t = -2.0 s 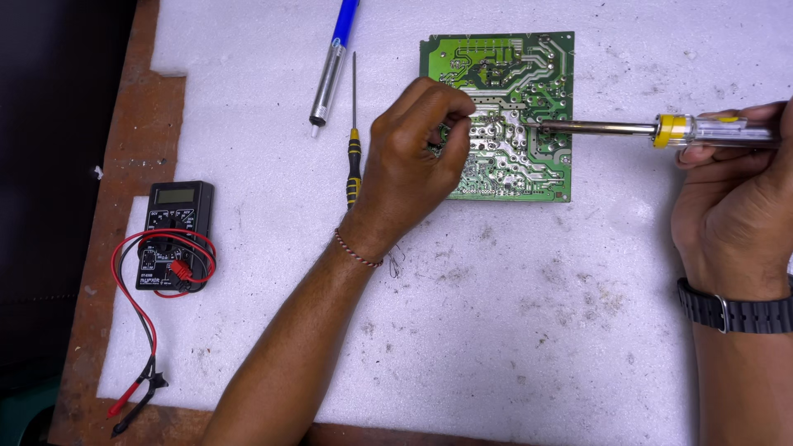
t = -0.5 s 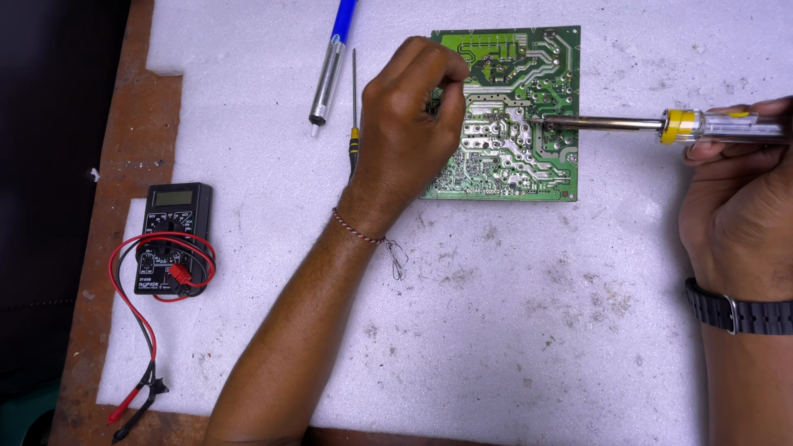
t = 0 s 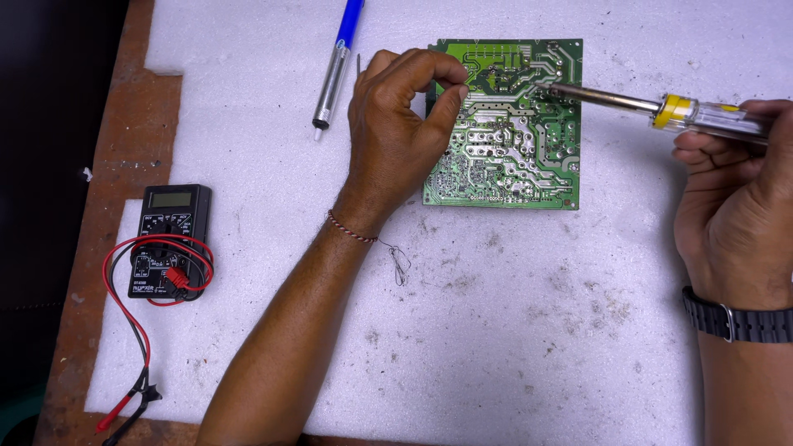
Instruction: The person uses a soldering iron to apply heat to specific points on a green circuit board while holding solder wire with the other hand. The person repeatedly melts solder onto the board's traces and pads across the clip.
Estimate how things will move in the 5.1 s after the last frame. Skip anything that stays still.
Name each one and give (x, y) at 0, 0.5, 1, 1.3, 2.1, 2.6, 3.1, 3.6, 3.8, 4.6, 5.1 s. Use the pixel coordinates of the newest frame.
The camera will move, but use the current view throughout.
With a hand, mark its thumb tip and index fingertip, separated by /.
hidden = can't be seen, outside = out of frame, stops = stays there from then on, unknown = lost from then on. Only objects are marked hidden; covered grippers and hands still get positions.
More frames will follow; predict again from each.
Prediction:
soldering iron with clear and yellow handle: (677, 113) (656, 115) (629, 133) (616, 128) (605, 129) stops
left hand: (461, 88)/(466, 86) (449, 94)/(451, 84) (441, 112)/(436, 111) (443, 108)/(435, 105) (445, 109)/(438, 104) (444, 102)/(437, 98) stops
right hand: outside/(751, 110) (786, 107)/(727, 109) (735, 117)/(706, 123) (710, 122)/(688, 124) (696, 124)/(677, 125) stops

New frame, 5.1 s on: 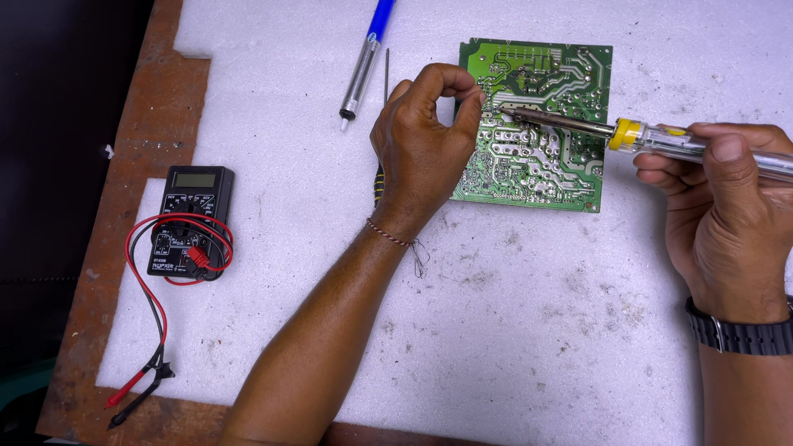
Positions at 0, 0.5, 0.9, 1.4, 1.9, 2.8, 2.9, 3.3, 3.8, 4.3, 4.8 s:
left hand: (475, 96)/(470, 95) (473, 96)/(470, 95) (475, 96)/(470, 95) (472, 102)/(469, 92) (475, 102)/(471, 97) (474, 104)/(473, 98) (475, 105)/(474, 100) (481, 103)/(479, 100) (486, 107)/(492, 107) (480, 101)/(485, 95) (479, 100)/(486, 102)
right hand: (722, 134)/(702, 133) (730, 135)/(707, 128) (746, 133)/(716, 131) (747, 133)/(717, 133) (740, 134)/(711, 133) (737, 132)/(709, 135) (737, 133)/(709, 136) (738, 131)/(713, 133) (737, 131)/(713, 133) (754, 133)/(724, 132) (740, 134)/(717, 135)

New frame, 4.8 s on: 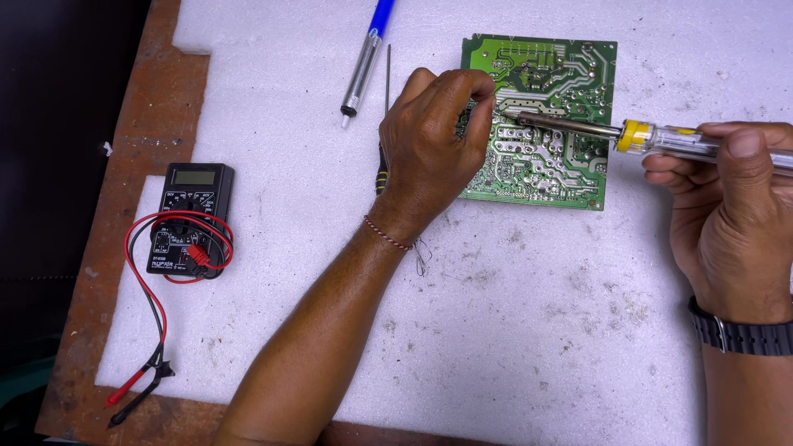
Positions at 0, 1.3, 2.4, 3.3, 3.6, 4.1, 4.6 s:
thin solder wire: (421, 255) (421, 253) (421, 255) (420, 255) (420, 254) (416, 269) (412, 269)
left hand: (482, 96)/(489, 98) (474, 110)/(481, 115) (476, 111)/(482, 116) (475, 112)/(481, 111) (477, 113)/(481, 109) (465, 103)/(471, 97) (452, 131)/(452, 137)
right hand: (746, 131)/(722, 132) (767, 130)/(750, 144) (746, 133)/(720, 142) (740, 137)/(715, 144) (742, 136)/(715, 142) (770, 128)/(731, 141) (773, 124)/(732, 137)

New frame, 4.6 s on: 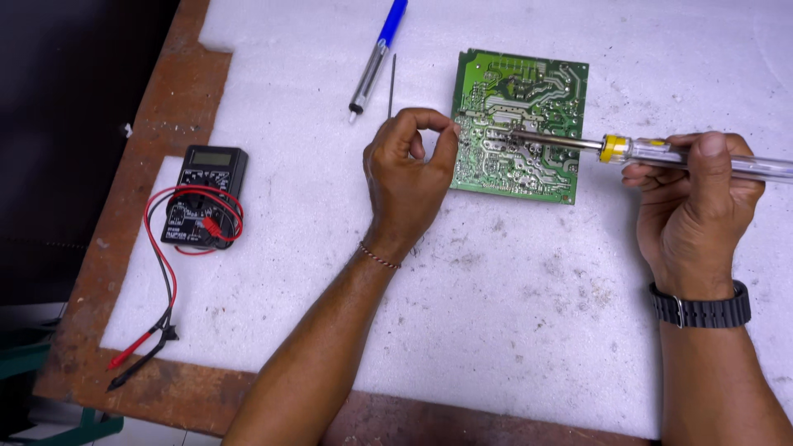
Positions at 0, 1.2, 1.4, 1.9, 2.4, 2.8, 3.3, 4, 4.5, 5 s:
soldering iron with clear and yellow handle: (618, 149) (601, 158) (601, 159) (611, 153) (607, 147) (615, 141) (612, 157) (598, 153) stops
right hand: (710, 134)/(681, 146) (677, 146)/(661, 152) (679, 146)/(661, 152) (694, 143)/(670, 149) (684, 144)/(666, 144) (696, 142)/(679, 141) (697, 144)/(679, 158) (677, 149)/(655, 149) stops

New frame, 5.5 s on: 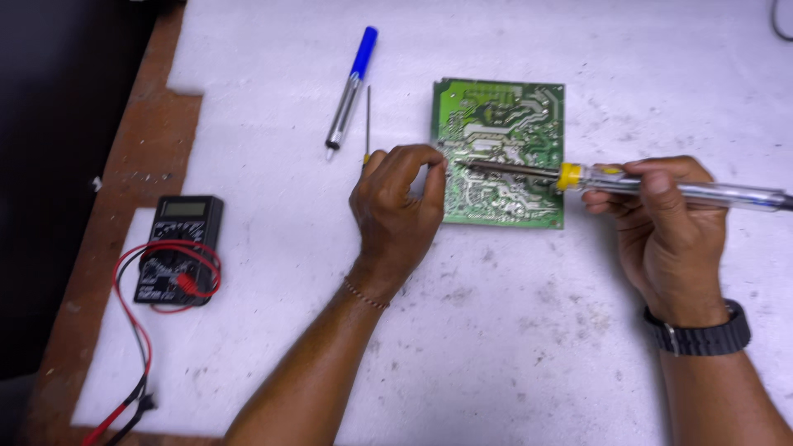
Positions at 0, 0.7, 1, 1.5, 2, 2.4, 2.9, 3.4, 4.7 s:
soldering iron with clear and yellow handle: (576, 177) (602, 174) (616, 179) (600, 178) (596, 178) (597, 180) (618, 150) (631, 148) (624, 151)
left hand: (431, 163)/(443, 165) (444, 159)/(451, 163) (459, 168)/(471, 174) (451, 167)/(463, 174) (451, 172)/(461, 176) (450, 173)/(460, 175) (436, 154)/(441, 155) (460, 112)/(464, 106) (446, 104)/(454, 89)
right hand: (649, 174)/(633, 170) (684, 159)/(657, 166) (708, 156)/(681, 171) (688, 158)/(661, 170) (678, 159)/(656, 173) (679, 160)/(653, 172) (709, 143)/(680, 148) (723, 140)/(692, 149) (715, 144)/(691, 151)

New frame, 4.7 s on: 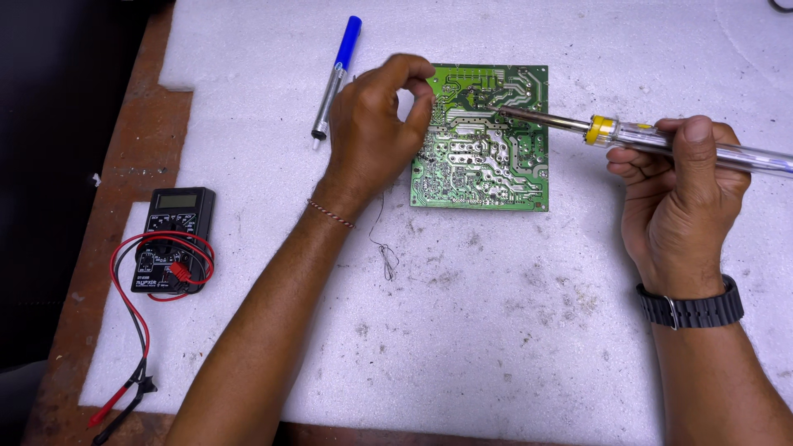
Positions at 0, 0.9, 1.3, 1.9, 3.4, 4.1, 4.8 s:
soldering iron with clear and yellow handle: (607, 131) (607, 132) (607, 132) (597, 135) (603, 142) (600, 152) (593, 150)
left hand: (426, 90)/(432, 75) (442, 116)/(423, 98) (426, 107)/(406, 86) (428, 124)/(403, 107) (422, 143)/(401, 139) (430, 147)/(420, 135) (428, 140)/(410, 133)
right hand: (697, 121)/(675, 129) (696, 121)/(674, 132) (697, 123)/(675, 131) (684, 121)/(661, 132) (692, 127)/(661, 135) (687, 135)/(657, 144) (679, 134)/(648, 140)

